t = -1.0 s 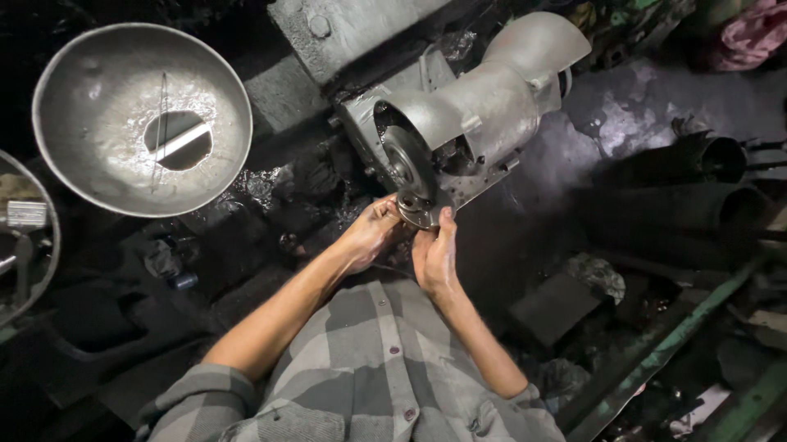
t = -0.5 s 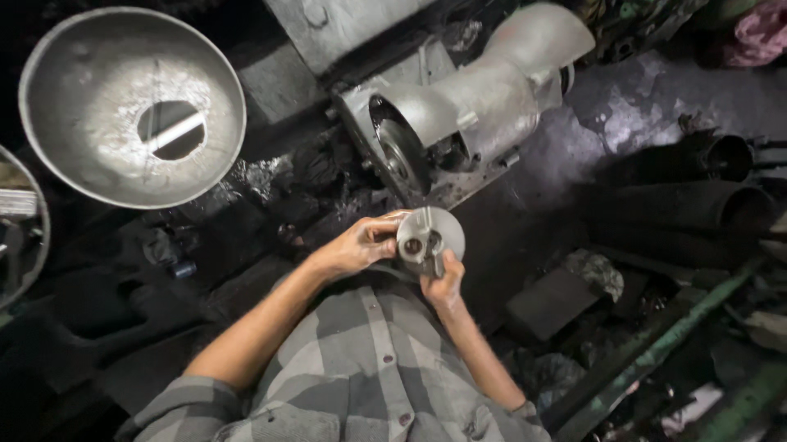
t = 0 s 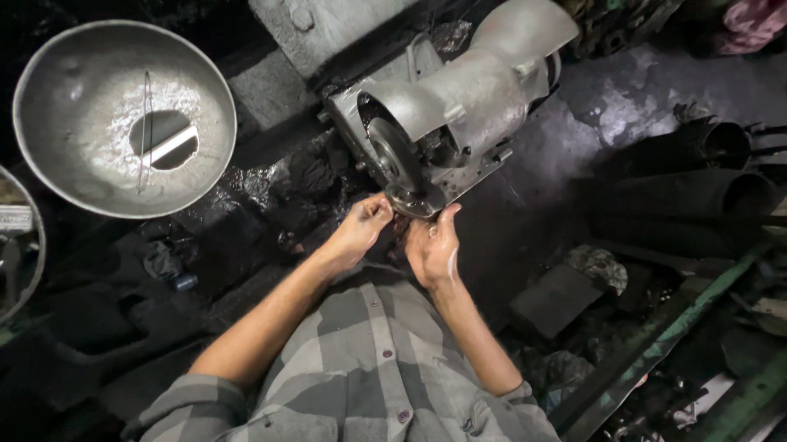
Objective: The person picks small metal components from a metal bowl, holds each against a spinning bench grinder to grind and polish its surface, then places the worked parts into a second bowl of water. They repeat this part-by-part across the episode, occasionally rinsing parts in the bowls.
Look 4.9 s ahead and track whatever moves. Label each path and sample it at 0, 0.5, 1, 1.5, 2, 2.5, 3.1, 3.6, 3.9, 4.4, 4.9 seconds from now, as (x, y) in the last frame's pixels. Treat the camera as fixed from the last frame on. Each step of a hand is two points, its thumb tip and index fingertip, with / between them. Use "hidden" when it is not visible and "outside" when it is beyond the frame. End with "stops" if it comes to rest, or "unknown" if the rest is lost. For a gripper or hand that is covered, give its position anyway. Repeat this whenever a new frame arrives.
round metal disc with shaft and holes: (417, 204) (412, 193) (437, 238) (411, 196) (420, 191) (425, 214) (416, 199) (416, 199) (420, 196) (410, 213) (405, 193)
left hand: (396, 201)/(405, 210) (386, 185)/(399, 200) (403, 240)/(424, 216) (396, 205)/(403, 197) (409, 202)/(404, 193) (400, 229)/(396, 211) (403, 210)/(397, 202) (424, 209)/(396, 197) (424, 213)/(391, 208) (392, 234)/(396, 212) (392, 194)/(401, 195)
right hand: (459, 205)/(409, 195) (444, 188)/(387, 180) (486, 227)/(435, 216) (452, 197)/(400, 200) (459, 181)/(415, 199) (469, 196)/(415, 214) (447, 197)/(410, 211) (442, 196)/(408, 205) (451, 199)/(412, 204) (431, 224)/(410, 214) (429, 195)/(393, 193)

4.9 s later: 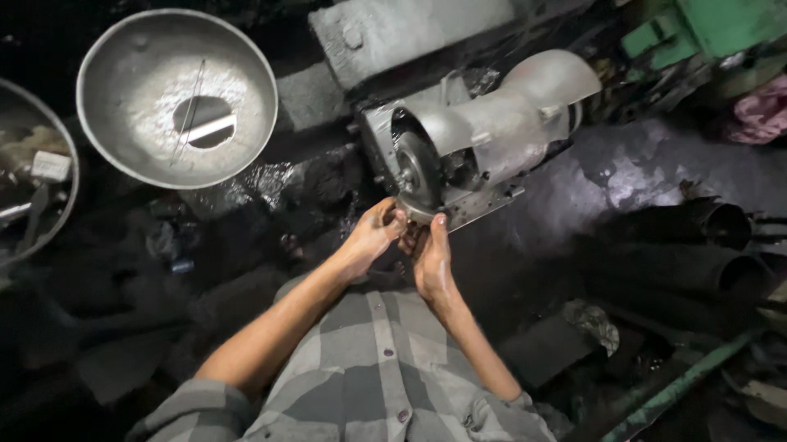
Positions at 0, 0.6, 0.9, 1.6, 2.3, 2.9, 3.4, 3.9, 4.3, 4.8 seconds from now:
round metal disc with shaft and holes: (421, 211) (452, 227) (445, 211) (458, 248) (430, 213) (449, 243) (438, 220) (421, 215) (445, 241) (443, 209)
left hand: (410, 209)/(416, 213) (420, 227)/(433, 227) (422, 206)/(432, 213) (421, 245)/(435, 239) (421, 198)/(425, 213) (426, 256)/(434, 229) (420, 216)/(428, 225) (411, 205)/(426, 206) (418, 231)/(428, 231) (421, 206)/(427, 210)
right hand: (443, 217)/(408, 210) (433, 249)/(439, 227) (436, 221)/(439, 198) (441, 265)/(462, 228) (450, 206)/(427, 203) (466, 256)/(442, 231) (461, 221)/(427, 212) (441, 215)/(412, 210) (436, 260)/(446, 221) (438, 221)/(438, 204)

